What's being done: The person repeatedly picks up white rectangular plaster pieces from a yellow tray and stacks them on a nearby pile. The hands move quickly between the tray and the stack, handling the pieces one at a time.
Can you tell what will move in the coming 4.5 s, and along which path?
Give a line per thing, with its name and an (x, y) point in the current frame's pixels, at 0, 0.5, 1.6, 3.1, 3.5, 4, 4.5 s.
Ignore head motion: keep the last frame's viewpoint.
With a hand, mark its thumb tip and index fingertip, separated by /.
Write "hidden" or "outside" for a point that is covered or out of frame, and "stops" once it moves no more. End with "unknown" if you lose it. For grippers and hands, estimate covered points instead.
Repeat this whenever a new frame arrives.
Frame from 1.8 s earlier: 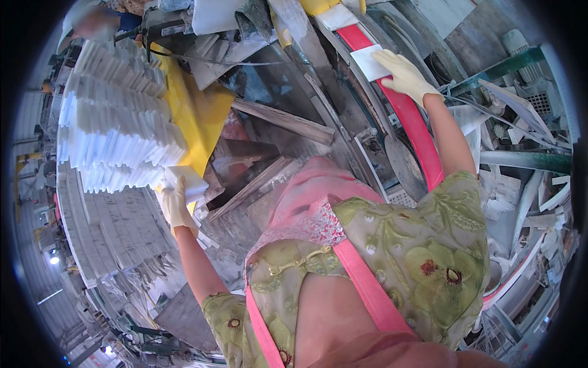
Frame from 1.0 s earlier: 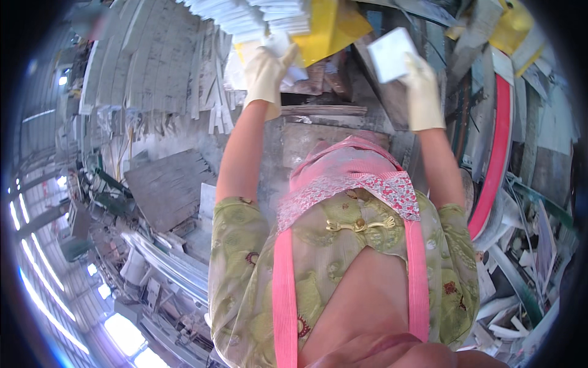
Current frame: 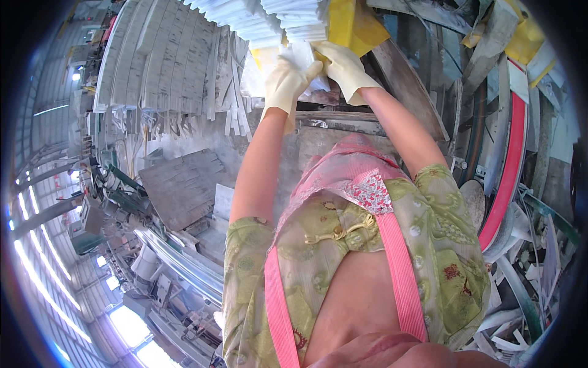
small stack of white square tiles: (301, 61) (304, 65) (300, 63) (314, 66) (290, 70) (214, 118) (154, 135)
left hand: (321, 67)/(289, 63) (323, 63)/(300, 64) (334, 67)/(303, 66) (318, 62)/(291, 66) (290, 68)/(289, 69) (203, 124)/(217, 120) (152, 134)/(151, 140)
right hand: (326, 60)/(311, 45) (321, 90)/(324, 56) (323, 93)/(332, 72) (316, 89)/(333, 87) (349, 80)/(352, 89) (251, 95)/(261, 104) (209, 93)/(216, 100)

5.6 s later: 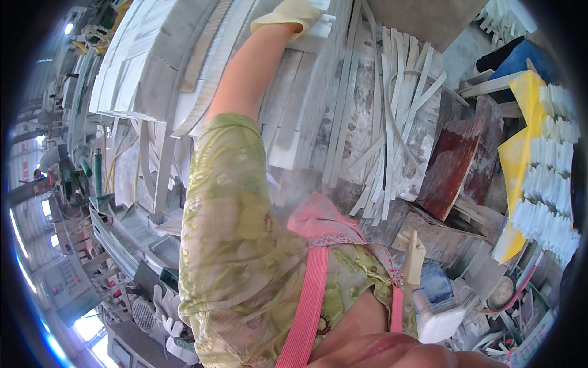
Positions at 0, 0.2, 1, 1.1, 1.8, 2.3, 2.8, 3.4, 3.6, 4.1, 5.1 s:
left hand: (305, 18)/(304, 17) (305, 18)/(307, 18) (312, 28)/(309, 8) (317, 39)/(316, 13) (314, 109)/(310, 87) stops
right hand: (416, 233)/(405, 234) (415, 230)/(404, 231) (420, 190)/(412, 190) (425, 167)/(414, 160) (330, 9)/(345, 24) (337, 32)/(340, 18) (304, 24)/outside (322, 14)/outside (364, 15)/(356, 18) (375, 11)/(361, 10) (348, 19)/(342, 37)

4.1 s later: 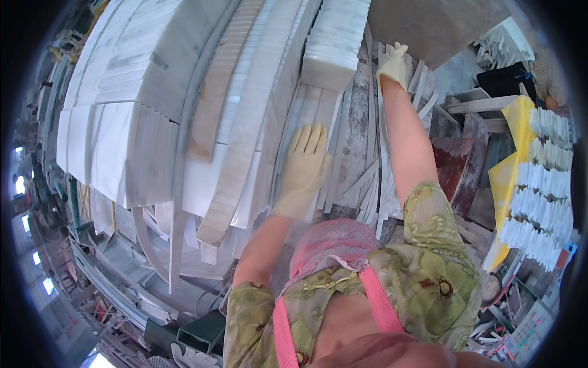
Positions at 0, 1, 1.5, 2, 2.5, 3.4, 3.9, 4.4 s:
left hand: (326, 155)/(322, 129) (326, 154)/(323, 128) (320, 151)/(317, 126) (337, 151)/(337, 132) (425, 321)/(433, 312) (496, 279)/(493, 280) (513, 267)/(506, 271) (511, 278)/(507, 280)
right hand: (396, 39)/(376, 34) (370, 48)/(355, 64) (356, 113)/(358, 97) (389, 296)/(390, 292) (426, 323)/(427, 313) (476, 296)/(472, 292) (502, 278)/(499, 273) (499, 298)/(498, 293)

